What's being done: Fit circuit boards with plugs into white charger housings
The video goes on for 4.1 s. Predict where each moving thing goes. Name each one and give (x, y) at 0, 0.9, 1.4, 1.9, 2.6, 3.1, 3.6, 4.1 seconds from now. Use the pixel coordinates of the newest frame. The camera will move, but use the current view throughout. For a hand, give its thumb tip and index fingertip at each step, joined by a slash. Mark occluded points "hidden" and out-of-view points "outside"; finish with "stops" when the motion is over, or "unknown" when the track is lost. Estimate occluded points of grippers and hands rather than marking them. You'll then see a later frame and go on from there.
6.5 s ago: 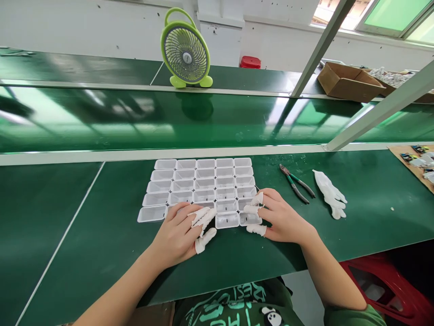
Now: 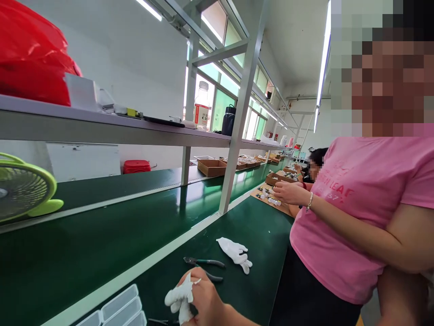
right hand: (185, 306)/(163, 318) (189, 276)/(192, 270) (187, 288)/(190, 293) (186, 281)/(191, 274) (183, 293)/(181, 301) (169, 303)/(181, 280) (171, 299)/(173, 280) (166, 324)/(157, 294)

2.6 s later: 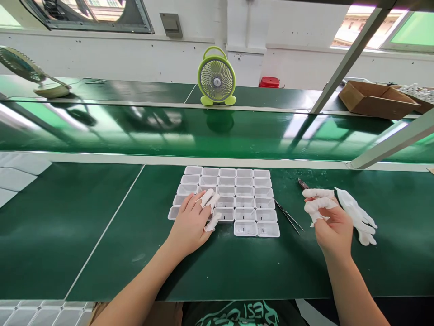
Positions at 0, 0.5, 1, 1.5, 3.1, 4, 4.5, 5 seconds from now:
left hand: (210, 215)/(210, 215) (209, 210)/(213, 205) (212, 211)/(216, 208) (213, 213)/(219, 205) unknown
right hand: (307, 207)/(306, 211) (300, 205)/(315, 200) (300, 204)/(307, 194) (290, 213)/(294, 193) (272, 220)/(296, 184) (272, 222)/(293, 185) (272, 224)/(290, 186) (283, 218)/(298, 187)

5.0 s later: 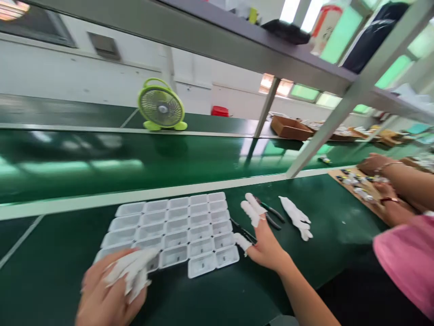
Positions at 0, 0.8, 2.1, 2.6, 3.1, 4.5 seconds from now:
left hand: (153, 261)/(154, 265) (133, 258)/(143, 247) (101, 258)/(90, 265) unknown
right hand: (237, 236)/(243, 203) (237, 230)/(240, 201) (236, 230)/(236, 204) (236, 238)/(234, 212) (247, 228)/(252, 237) (271, 219)/(231, 205)

